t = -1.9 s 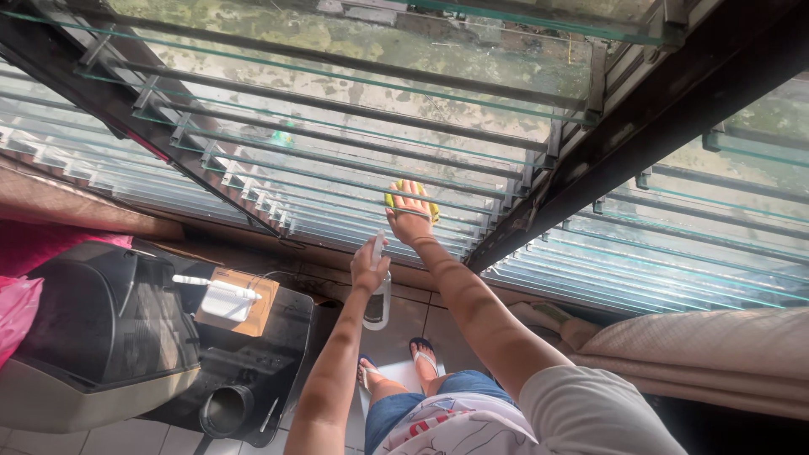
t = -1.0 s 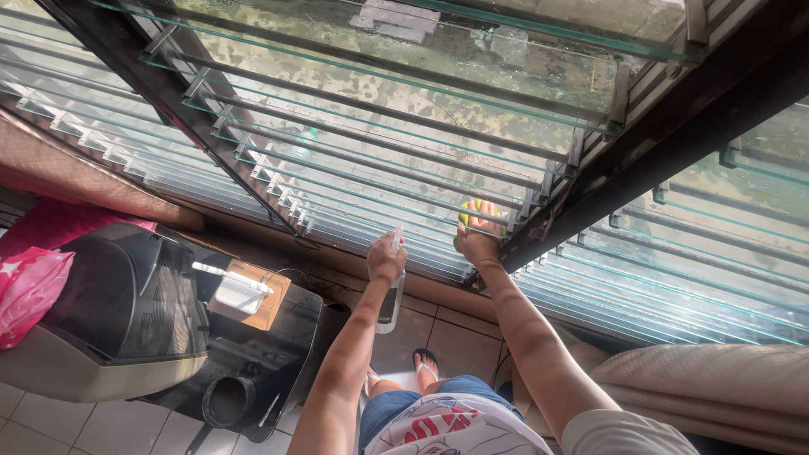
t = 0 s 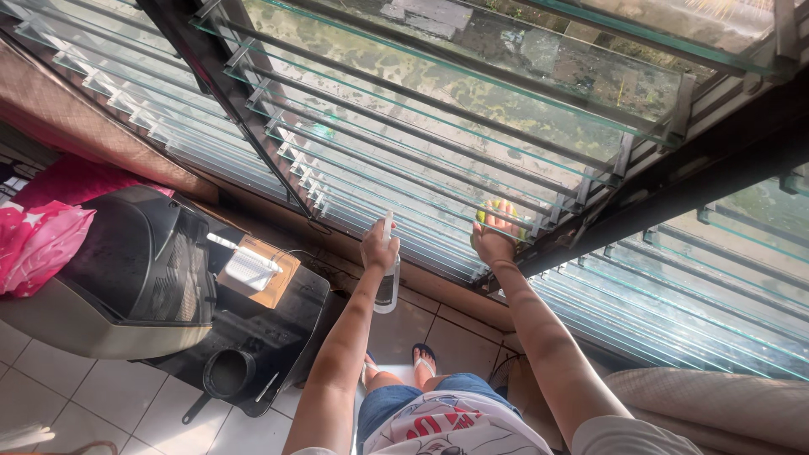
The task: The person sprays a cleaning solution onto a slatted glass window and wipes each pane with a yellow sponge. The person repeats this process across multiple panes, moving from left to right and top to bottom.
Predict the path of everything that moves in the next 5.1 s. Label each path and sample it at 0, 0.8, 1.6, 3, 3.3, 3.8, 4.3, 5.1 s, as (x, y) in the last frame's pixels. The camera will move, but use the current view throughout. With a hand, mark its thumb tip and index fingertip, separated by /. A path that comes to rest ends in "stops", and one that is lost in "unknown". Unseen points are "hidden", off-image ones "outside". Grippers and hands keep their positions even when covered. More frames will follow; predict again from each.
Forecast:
yellow sponge cloth: (501, 220) (425, 193) (360, 166) (383, 168) (425, 187) (495, 219) (508, 226) (504, 227)
clear spray bottle: (387, 273) (348, 266) (309, 240) (350, 217) (368, 225) (411, 246) stops
left hand: (394, 237)/(393, 225) (356, 237)/(354, 221) (316, 214)/(312, 200) (358, 205)/(356, 183) (391, 218)/(391, 198) (420, 229)/(420, 208) (418, 230)/(410, 199) (418, 231)/(409, 202)
right hand: (473, 223)/(489, 201) (394, 208)/(410, 177) (341, 189)/(344, 149) (361, 177)/(369, 154) (403, 194)/(413, 171) (473, 224)/(485, 204) (486, 232)/(502, 214) (478, 227)/(503, 217)

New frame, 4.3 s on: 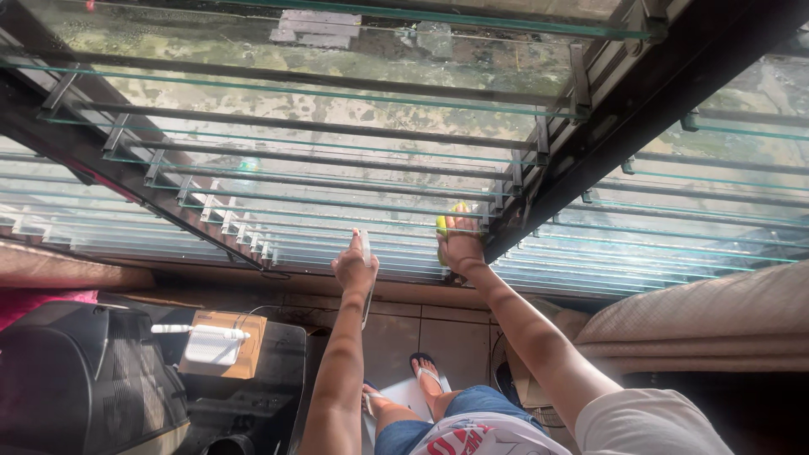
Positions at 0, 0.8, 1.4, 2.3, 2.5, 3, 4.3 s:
yellow sponge cloth: (458, 224) (454, 226) (454, 228) (453, 219) (435, 221) (385, 217) (282, 210)
clear spray bottle: (367, 278) (366, 281) (367, 283) (371, 280) (365, 272) (348, 284) (253, 293)
left hand: (370, 257)/(352, 228) (371, 257)/(352, 231) (373, 259)/(354, 230) (375, 263)/(364, 241) (372, 263)/(363, 242) (370, 266)/(358, 244) (257, 276)/(231, 258)
right hand: (438, 236)/(448, 214) (429, 234)/(450, 216) (430, 231)/(452, 212) (426, 238)/(433, 210) (411, 247)/(413, 210) (376, 233)/(360, 208) (273, 221)/(257, 201)

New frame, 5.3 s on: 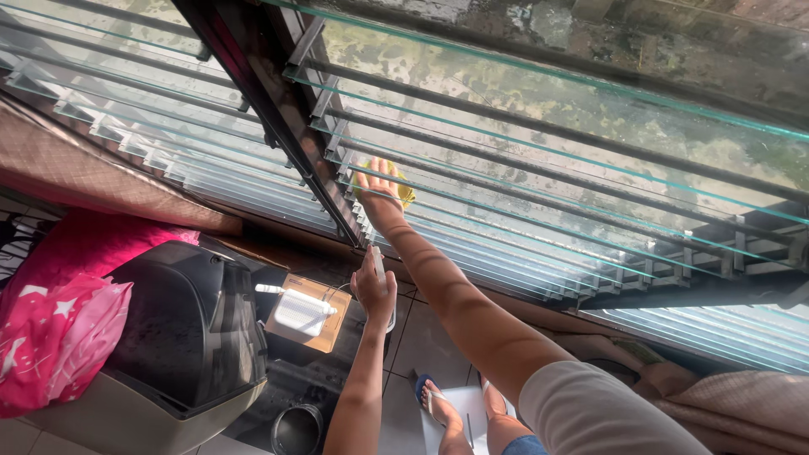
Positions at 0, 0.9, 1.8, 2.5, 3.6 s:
yellow sponge cloth: (386, 186) (449, 211) (597, 258) (626, 255) (572, 227)
clear spray bottle: (386, 288) (420, 303) (480, 291) (503, 294) (478, 307)
left hand: (389, 273)/(368, 246) (424, 281)/(414, 256) (488, 274)/(482, 250) (514, 282)/(504, 264) (503, 290)/(498, 270)
right hand: (361, 191)/(360, 167) (441, 224)/(422, 197) (586, 268)/(572, 242) (598, 254)/(611, 230) (545, 211)/(557, 210)

